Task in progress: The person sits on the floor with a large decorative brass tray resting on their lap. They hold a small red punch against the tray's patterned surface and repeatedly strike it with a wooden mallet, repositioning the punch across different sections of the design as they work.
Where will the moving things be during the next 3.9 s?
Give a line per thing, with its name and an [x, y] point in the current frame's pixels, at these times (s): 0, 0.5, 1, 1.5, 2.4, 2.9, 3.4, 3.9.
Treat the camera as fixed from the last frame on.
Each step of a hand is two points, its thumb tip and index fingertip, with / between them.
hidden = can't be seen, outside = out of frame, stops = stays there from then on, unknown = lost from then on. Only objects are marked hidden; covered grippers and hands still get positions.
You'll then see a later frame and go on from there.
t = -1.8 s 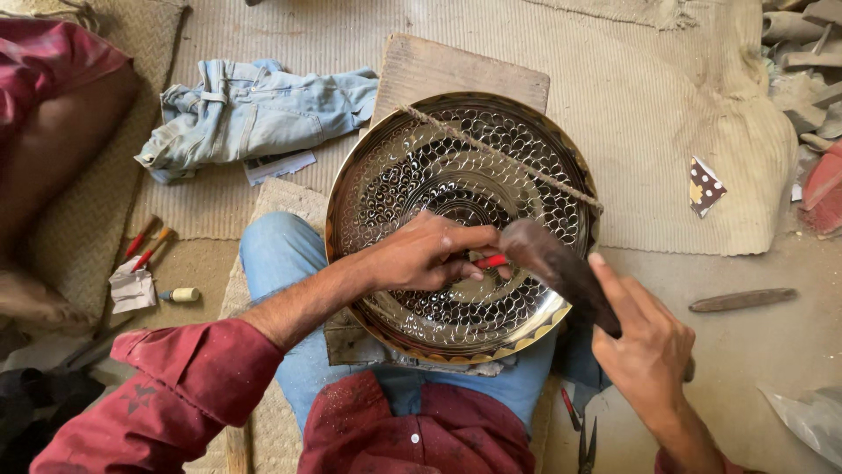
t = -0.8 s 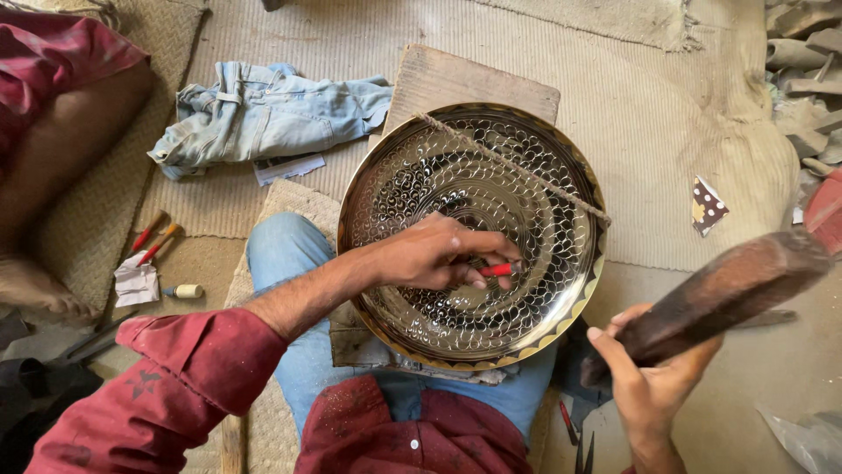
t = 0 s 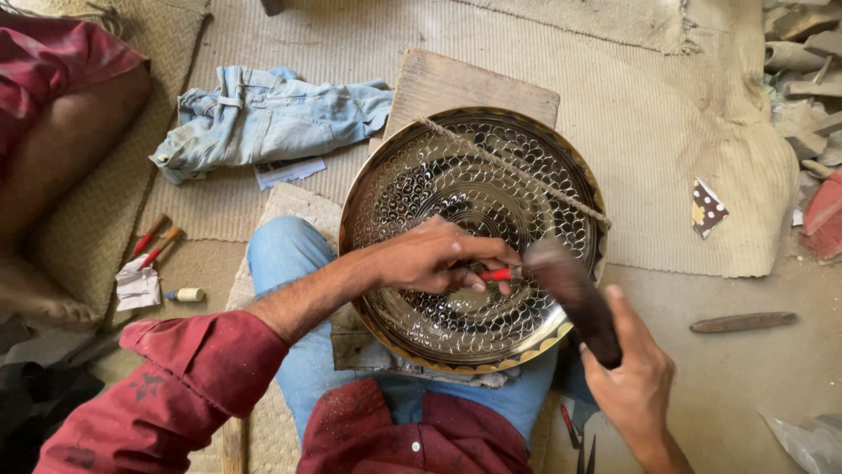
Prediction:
small red punch: [499, 275] [501, 274] [501, 265] [477, 187] [521, 232] stops
dark wooden mallet: [579, 305] [633, 293] [701, 302] [644, 360] [683, 313] [612, 266] [644, 247] [646, 234]
left hand: [486, 292]/[520, 265] [487, 294]/[522, 263] [494, 286]/[521, 252] [470, 211]/[482, 172] [507, 255]/[539, 212] [509, 255]/[541, 215] [510, 252]/[543, 208] [509, 251]/[537, 212]
right hand: [583, 343]/[607, 290] [590, 343]/[626, 284] [602, 332]/[665, 296] [564, 360]/[615, 321] [600, 352]/[678, 324] [605, 320]/[647, 260] [604, 310]/[669, 236] [608, 298]/[651, 226]

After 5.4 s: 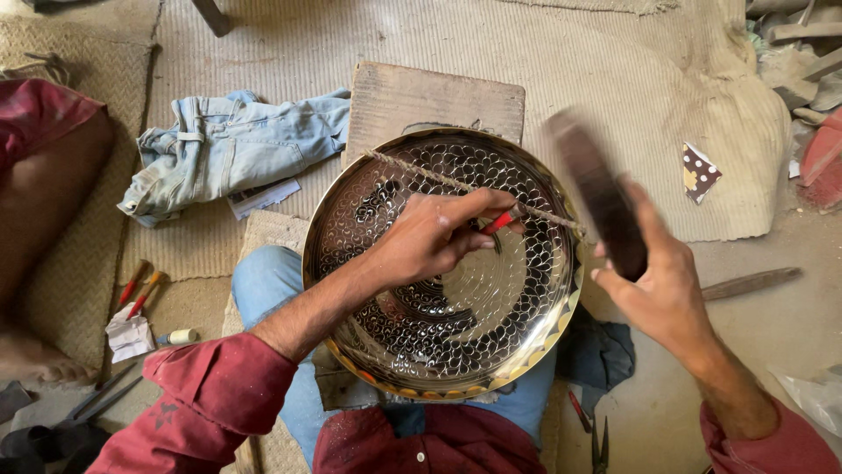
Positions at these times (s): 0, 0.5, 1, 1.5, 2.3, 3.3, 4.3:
small red punch: [500, 221] [500, 223] [498, 220] [494, 215] [494, 215] [489, 209] [479, 210]
dark wooden mallet: [601, 200] [613, 189] [572, 215] [597, 191] [563, 204] [593, 166] [568, 174]
left hand: [495, 247]/[511, 205] [493, 248]/[512, 202] [492, 243]/[508, 199] [489, 236]/[505, 198] [489, 238]/[503, 197] [486, 232]/[497, 189] [478, 233]/[487, 191]
right hand: [600, 265]/[623, 180] [599, 263]/[620, 176] [609, 257]/[616, 175] [607, 248]/[624, 163] [604, 249]/[598, 167] [597, 243]/[604, 149] [605, 225]/[591, 146]

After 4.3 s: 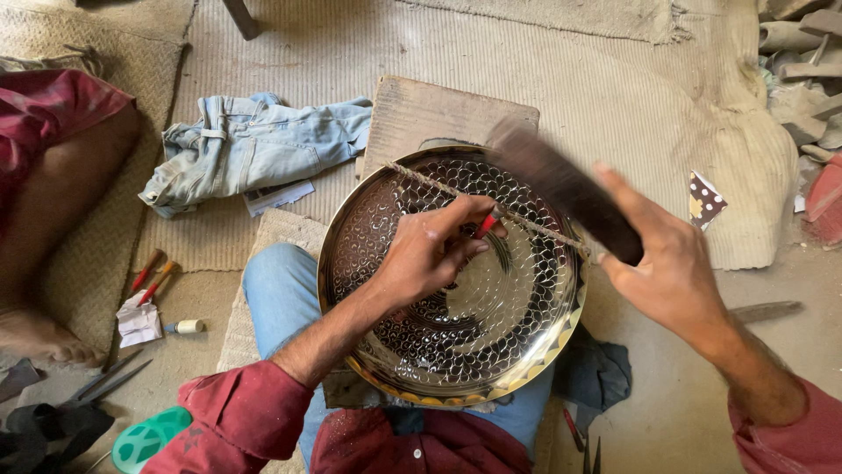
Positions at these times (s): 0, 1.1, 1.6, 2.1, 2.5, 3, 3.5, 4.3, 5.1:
small red punch: [487, 224] [480, 219] [480, 222] [477, 220] [475, 218] [472, 215] [470, 216] [463, 214] [463, 212]
dark wooden mallet: [576, 195] [572, 183] [581, 160] [541, 200] [558, 178] [543, 190] [562, 160] [541, 181] [541, 183]
left hand: [485, 246]/[496, 206] [480, 236]/[486, 201] [476, 242]/[484, 205] [477, 240]/[480, 203] [474, 233]/[478, 201] [475, 232]/[475, 197] [469, 234]/[471, 198] [467, 229]/[465, 194] [466, 229]/[464, 193]
right hand: [609, 247]/[600, 169] [600, 246]/[588, 155] [602, 245]/[581, 150] [592, 227]/[581, 146] [596, 230]/[580, 136] [597, 227]/[559, 153] [612, 227]/[569, 148] [609, 218]/[562, 143] [615, 206]/[577, 124]

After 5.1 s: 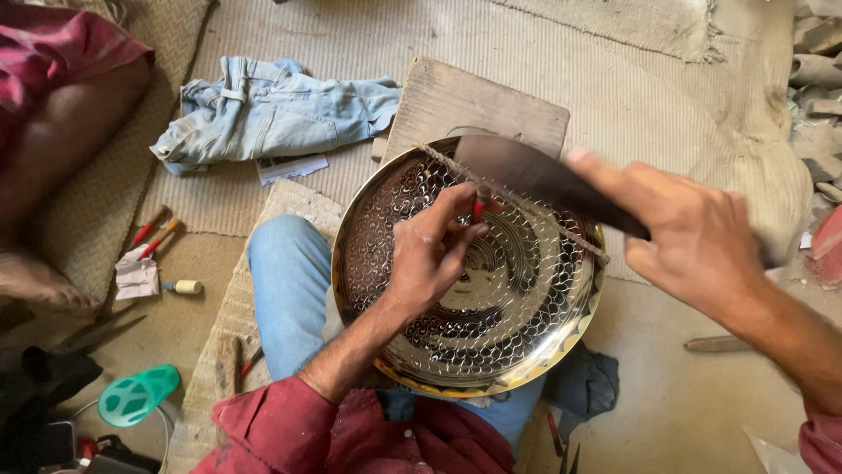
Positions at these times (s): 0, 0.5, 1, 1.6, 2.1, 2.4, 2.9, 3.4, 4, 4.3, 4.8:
small red punch: [478, 207] [477, 204] [476, 207] [471, 207] [471, 211] [454, 203] [537, 260] [534, 275] stops
dark wooden mallet: [559, 187] [560, 178] [583, 142] [549, 166] [554, 149] [617, 171] [599, 356] [666, 362] [595, 303] [636, 294] [646, 288]
left hand: [478, 225]/[482, 187] [481, 222]/[480, 189] [479, 224]/[475, 189] [477, 223]/[471, 190] [476, 227]/[470, 192] [466, 220]/[458, 188] [523, 281]/[555, 239] [521, 292]/[562, 261] [523, 292]/[557, 265] [520, 291]/[557, 266] [518, 297]/[561, 269]
right hand: [630, 220]/[604, 131] [620, 218]/[581, 140] [632, 208]/[592, 133] [617, 204]/[565, 136] [622, 200]/[561, 134] [626, 241]/[672, 152] [532, 374]/[568, 356] [592, 380]/[656, 358] [602, 354]/[655, 305] [598, 342]/[665, 289] [607, 346]/[644, 291]

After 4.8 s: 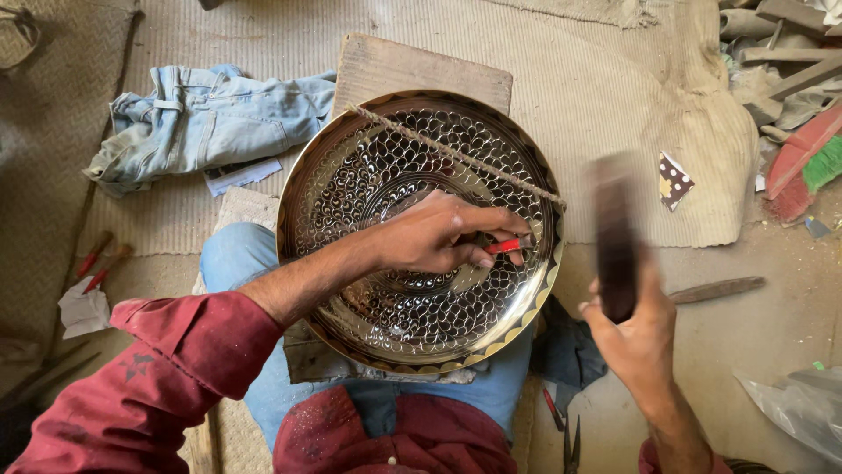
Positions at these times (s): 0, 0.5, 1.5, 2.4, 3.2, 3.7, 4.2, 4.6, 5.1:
small red punch: [508, 245] [506, 244] [493, 223] [496, 227] [496, 227] [493, 222] stops
dark wooden mallet: [616, 242] [583, 254] [584, 243] [569, 232] [613, 204] [584, 219] [553, 221] [562, 209] [564, 209]
left hand: [492, 270]/[529, 234] [496, 268]/[532, 229] [485, 241]/[505, 197] [483, 247]/[511, 204] [490, 249]/[513, 210] [487, 241]/[506, 205] [487, 238]/[503, 205] [489, 237]/[508, 204] [490, 238]/[511, 203]
right hand: [588, 308]/[614, 244] [591, 303]/[634, 231] [603, 285]/[627, 228] [593, 278]/[614, 207] [591, 274]/[616, 199] [596, 272]/[604, 197] [594, 258]/[623, 195] [590, 256]/[600, 183] [588, 265]/[610, 180]

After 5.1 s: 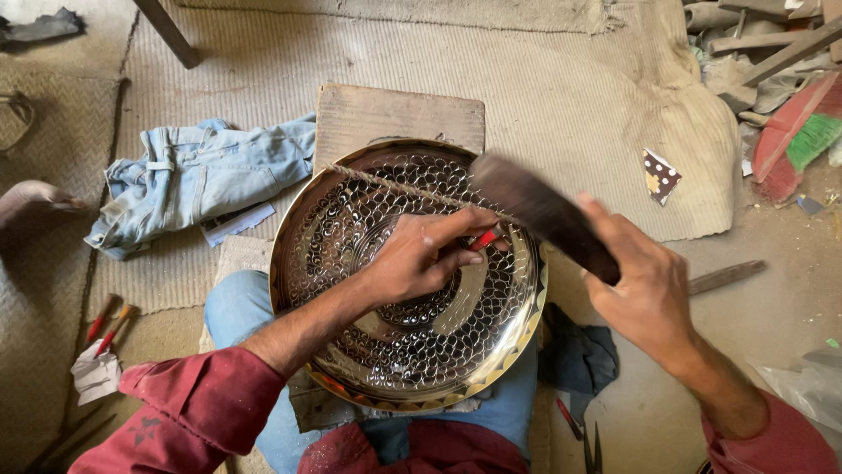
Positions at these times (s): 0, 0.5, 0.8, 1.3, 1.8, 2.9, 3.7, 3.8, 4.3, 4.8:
small red punch: [485, 238] [487, 239] [483, 234] [479, 228] [476, 233] [483, 230] [477, 222] [477, 222] [459, 250] [464, 308]
dark wooden mallet: [553, 221] [598, 189] [553, 224] [572, 205] [531, 220] [548, 212] [667, 146] [685, 141] [648, 300] [643, 357]
left hand: [483, 259]/[499, 224] [482, 259]/[495, 221] [480, 253]/[493, 214] [476, 247]/[485, 206] [473, 253]/[485, 213] [479, 248]/[495, 208] [474, 239]/[484, 201] [475, 241]/[485, 203] [455, 271]/[466, 228] [452, 332]/[481, 289]
right hand: [584, 273]/[593, 190] [592, 266]/[610, 187] [597, 263]/[597, 196] [609, 247]/[630, 173] [584, 253]/[585, 184] [588, 254]/[597, 174] [605, 234]/[685, 145] [599, 230]/[654, 147] [562, 323]/[593, 312] [556, 382]/[608, 345]

